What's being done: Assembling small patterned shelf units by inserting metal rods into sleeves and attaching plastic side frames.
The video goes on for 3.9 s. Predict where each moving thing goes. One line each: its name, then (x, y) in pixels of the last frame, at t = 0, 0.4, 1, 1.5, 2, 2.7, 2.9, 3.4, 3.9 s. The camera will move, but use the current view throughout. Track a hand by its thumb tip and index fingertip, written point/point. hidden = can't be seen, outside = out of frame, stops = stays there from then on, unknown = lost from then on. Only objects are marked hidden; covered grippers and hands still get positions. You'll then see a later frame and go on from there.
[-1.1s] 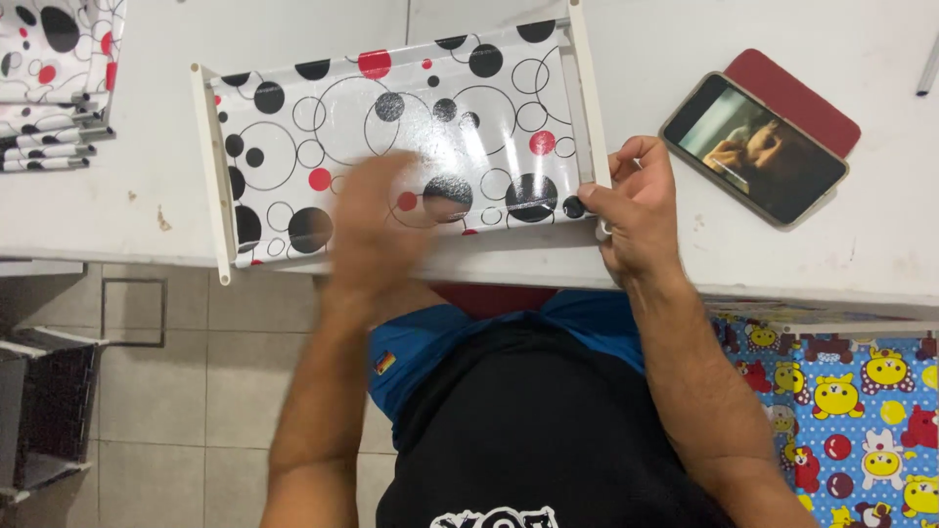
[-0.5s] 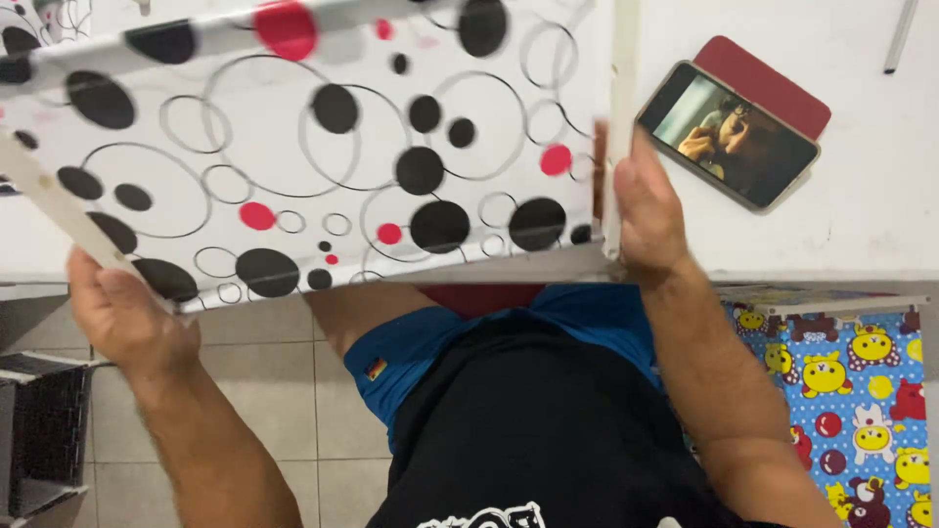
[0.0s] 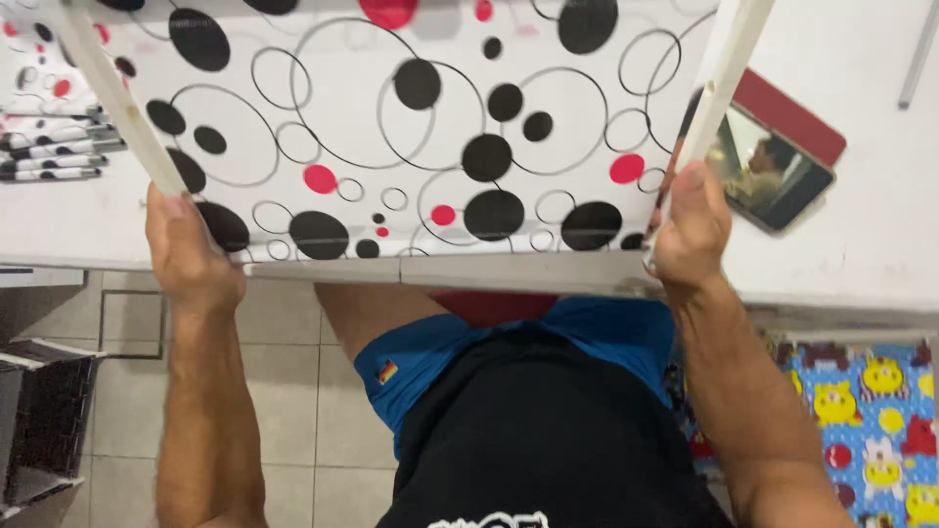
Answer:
polka-dot shelf panel with white plastic side frames: (418, 135) (444, 137) (458, 111) (436, 144) stops
left hand: (175, 203)/(180, 164) (191, 208)/(211, 177) (238, 161)/(261, 174) (313, 219)/(284, 187) (533, 372)/(539, 349) (559, 383)/(568, 368) (578, 387)/(577, 351) (540, 343)/(536, 307) (543, 333)/(541, 310)
right hand: (694, 170)/(661, 183) (709, 161)/(683, 184) (656, 161)/(669, 122) (611, 285)/(605, 255) (577, 466)/(517, 394) (614, 482)/(537, 408) (613, 457)/(555, 400) (783, 332)/(827, 244) (765, 243)/(884, 148)

